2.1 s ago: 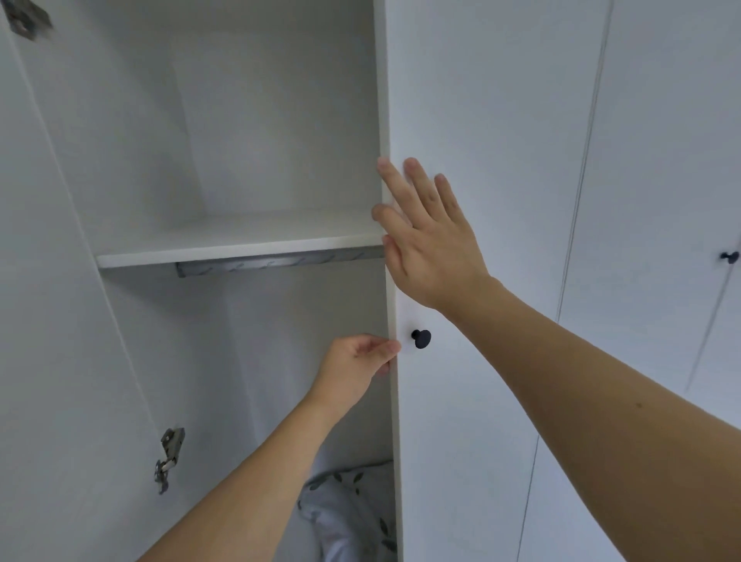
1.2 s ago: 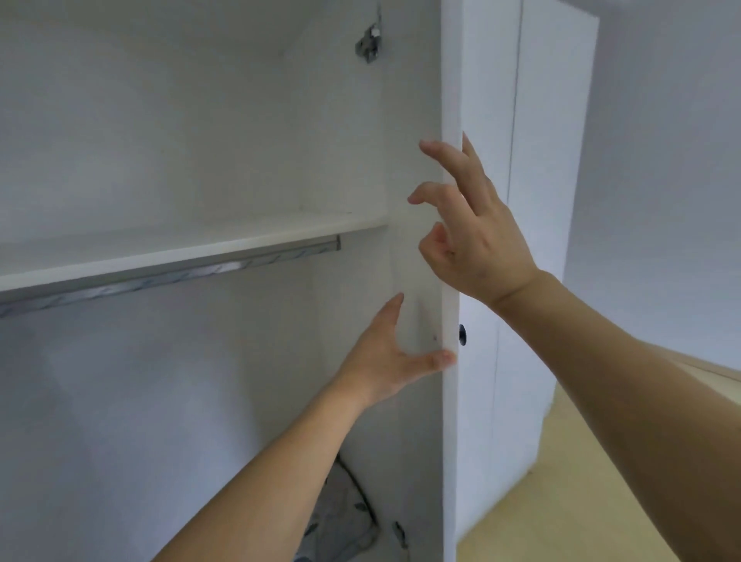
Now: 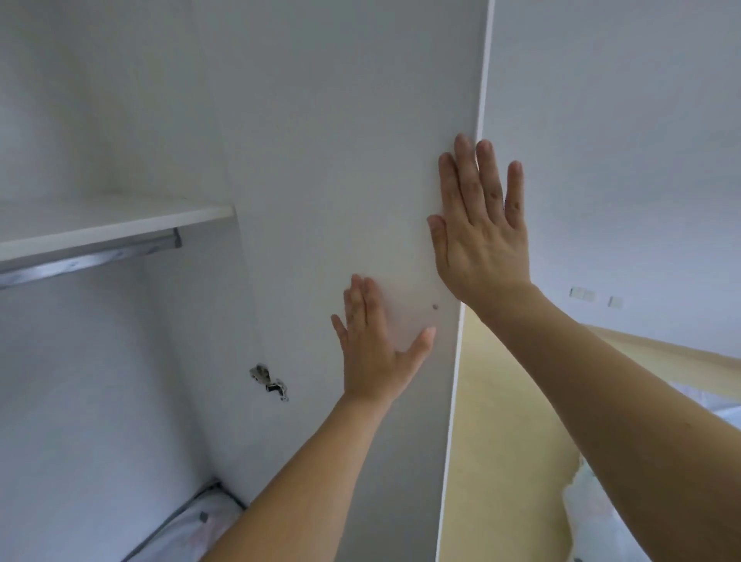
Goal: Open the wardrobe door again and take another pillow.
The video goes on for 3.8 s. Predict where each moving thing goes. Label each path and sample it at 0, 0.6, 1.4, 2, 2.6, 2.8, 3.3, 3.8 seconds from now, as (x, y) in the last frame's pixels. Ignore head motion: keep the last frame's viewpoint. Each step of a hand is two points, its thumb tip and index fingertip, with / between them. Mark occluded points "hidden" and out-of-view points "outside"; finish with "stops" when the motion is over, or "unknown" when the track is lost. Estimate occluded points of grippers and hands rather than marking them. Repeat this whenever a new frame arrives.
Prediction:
white wardrobe door with black knob: (353, 267) (396, 448) stops
floral pillow: (185, 531) (185, 531) (185, 531) (185, 531) outside outside outside outside
left hand: (432, 326)/(366, 281) (59, 476)/(3, 446) outside outside outside outside unknown
right hand: (439, 209)/(452, 153) (96, 425)/(103, 377) outside/(163, 555) outside outside outside outside outside

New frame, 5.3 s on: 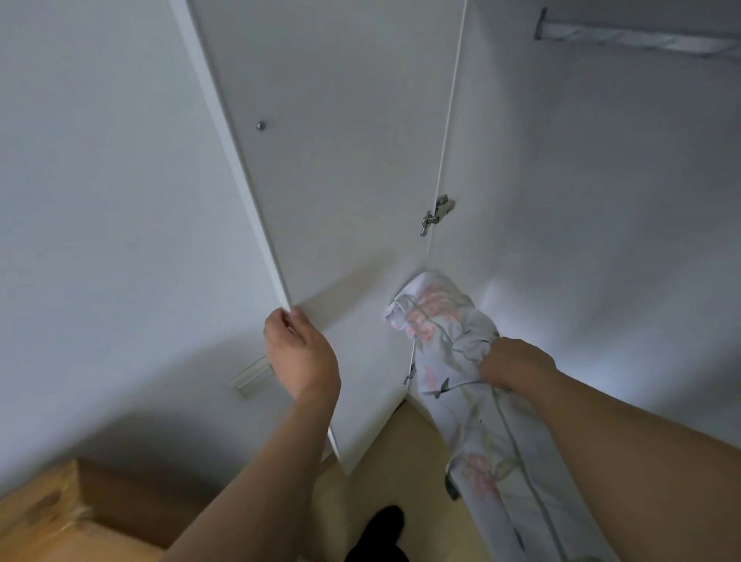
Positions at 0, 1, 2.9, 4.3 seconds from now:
white wardrobe door with black knob: (336, 197) (536, 163) (597, 361) (597, 361)
floral pillow: (492, 423) (649, 468) outside outside
left hand: (288, 310)/(297, 322) (621, 327)/(639, 258) outside outside
right hand: (492, 360)/(500, 347) (670, 416)/(677, 418) outside outside

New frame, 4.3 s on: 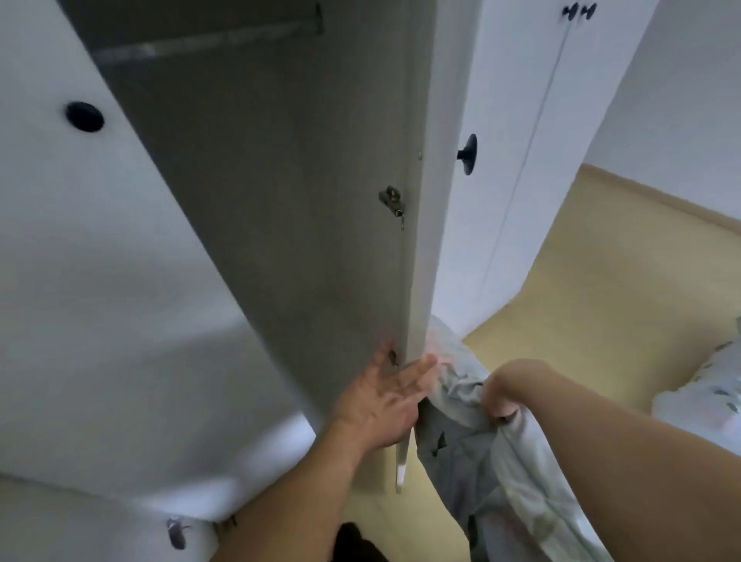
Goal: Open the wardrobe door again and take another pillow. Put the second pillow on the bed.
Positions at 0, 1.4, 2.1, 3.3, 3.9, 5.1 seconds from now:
white wardrobe door with black knob: (431, 209) (291, 186) (330, 167) hidden hidden hidden
floral pillow: (492, 452) (414, 420) (516, 409) outside outside outside
left hand: (402, 401)/(416, 379) (325, 346)/(328, 302) (483, 353)/(494, 355) outside outside outside
right hand: (492, 414)/(492, 394) (419, 375)/(424, 370) (558, 387)/(555, 383) outside outside outside

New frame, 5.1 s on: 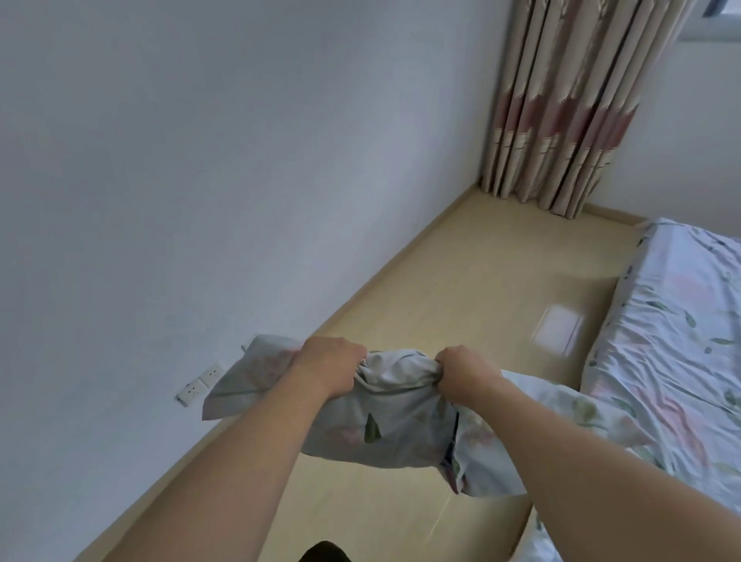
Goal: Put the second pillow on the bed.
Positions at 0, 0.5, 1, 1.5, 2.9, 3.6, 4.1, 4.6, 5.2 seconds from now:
floral pillow: (405, 417) (380, 261) (451, 208) (515, 160) (691, 112) outside outside outside outside
left hand: (342, 362)/(361, 358) (349, 223)/(360, 227) (435, 175)/(442, 180) (502, 130)/(508, 134) (692, 82)/(695, 88) outside outside outside outside
right hand: (448, 378)/(444, 380) (413, 246)/(410, 247) (484, 194)/(480, 195) (544, 148)/(540, 152) (722, 99)/(717, 102) outside outside outside outside

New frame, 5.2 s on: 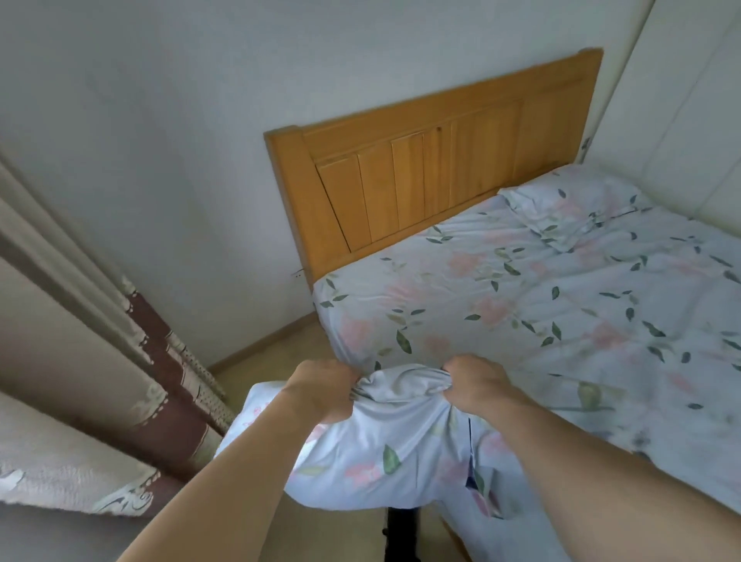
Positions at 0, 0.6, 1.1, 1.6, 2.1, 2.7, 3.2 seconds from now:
floral pillow: (411, 440) (414, 269) (404, 201) (406, 271) (407, 276) stops
left hand: (340, 392)/(345, 394) (368, 240)/(367, 239) (379, 183)/(376, 180) (424, 301)/(423, 304) (425, 321)/(424, 317) (414, 323)/(416, 314) (425, 304)/(427, 294)
right hand: (447, 388)/(453, 389) (446, 244)/(444, 248) (434, 185)/(428, 185) (452, 291)/(444, 282) (457, 303)/(449, 283) (442, 318)/(449, 291) (456, 302)/(459, 284)

